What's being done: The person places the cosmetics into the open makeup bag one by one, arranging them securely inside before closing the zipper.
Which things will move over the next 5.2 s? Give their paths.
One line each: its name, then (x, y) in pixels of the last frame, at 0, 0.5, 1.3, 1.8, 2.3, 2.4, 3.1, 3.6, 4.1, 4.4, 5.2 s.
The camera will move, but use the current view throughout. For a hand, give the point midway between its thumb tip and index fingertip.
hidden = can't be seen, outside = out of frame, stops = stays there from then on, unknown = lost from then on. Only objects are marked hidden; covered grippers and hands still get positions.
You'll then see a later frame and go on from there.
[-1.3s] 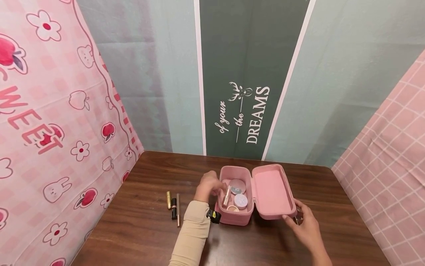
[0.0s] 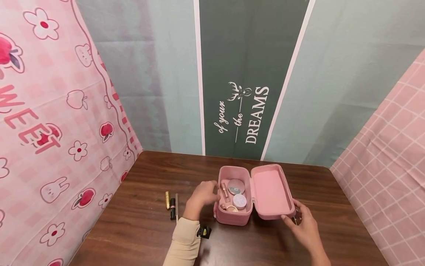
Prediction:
slim brown makeup pencil: (177, 209) (177, 209) (177, 209) (177, 209) (177, 209) (177, 209) (177, 209) (180, 211) (211, 205) stops
left hand: (223, 194) (218, 199) (201, 203) (194, 204) (188, 207) (187, 207) (176, 206) (172, 214) (175, 218) (174, 214) (176, 214)

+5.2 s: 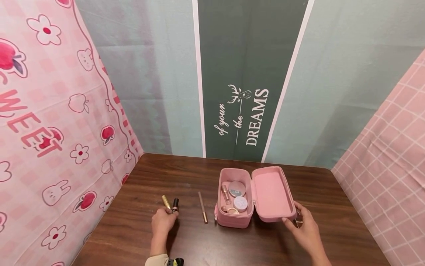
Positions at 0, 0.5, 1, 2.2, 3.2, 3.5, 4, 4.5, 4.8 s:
black lipstick tube: (175, 207) (183, 204) (192, 198) (202, 186) (216, 182) (217, 180) (221, 179) (223, 182) (222, 198)
left hand: (176, 216) (185, 213) (194, 208) (206, 194) (219, 189) (221, 188) (225, 188) stops

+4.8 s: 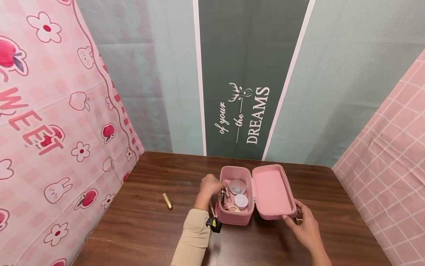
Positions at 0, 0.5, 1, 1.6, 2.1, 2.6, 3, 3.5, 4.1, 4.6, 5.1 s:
slim brown makeup pencil: (212, 207) (212, 207) (212, 207) (212, 207) (212, 207) (212, 207) (212, 207) (209, 203) (207, 203) (208, 201) (205, 200)
left hand: (227, 189) (227, 189) (226, 195) (223, 196) (218, 198) (212, 198) (210, 202) (212, 206) (210, 210) stops

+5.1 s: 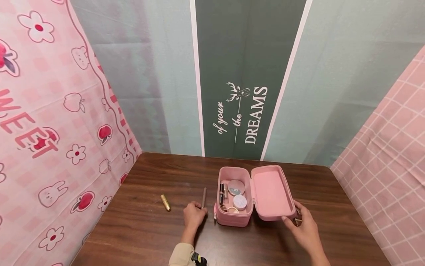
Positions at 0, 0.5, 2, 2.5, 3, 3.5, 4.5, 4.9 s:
slim brown makeup pencil: (203, 202) (200, 196) (209, 185) (216, 183) (219, 183) (220, 183) (234, 194) (234, 194)
left hand: (207, 211) (204, 207) (213, 197) (218, 195) (223, 193) stops

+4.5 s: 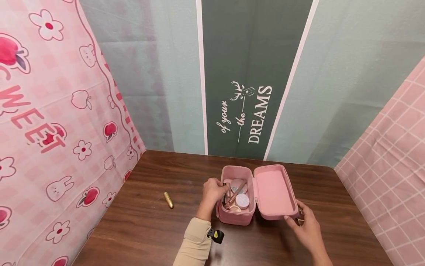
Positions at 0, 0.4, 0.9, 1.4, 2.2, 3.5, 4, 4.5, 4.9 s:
left hand: (230, 189) (230, 191) (228, 204) (218, 198) (197, 202) (181, 202) (174, 201) (170, 205) (170, 206)

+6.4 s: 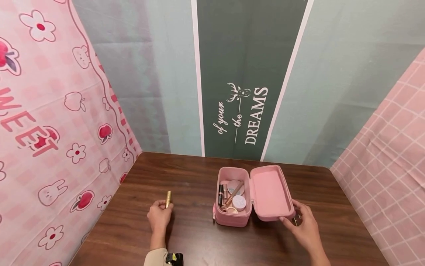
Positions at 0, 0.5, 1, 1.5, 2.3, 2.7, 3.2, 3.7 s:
gold lipstick tube: (168, 199) (175, 199) (178, 195) (184, 191) (194, 186) (200, 186) (206, 187) (211, 185)
left hand: (170, 206) (178, 206) (181, 202) (187, 199) (197, 195) (203, 194) (209, 194) (215, 192)

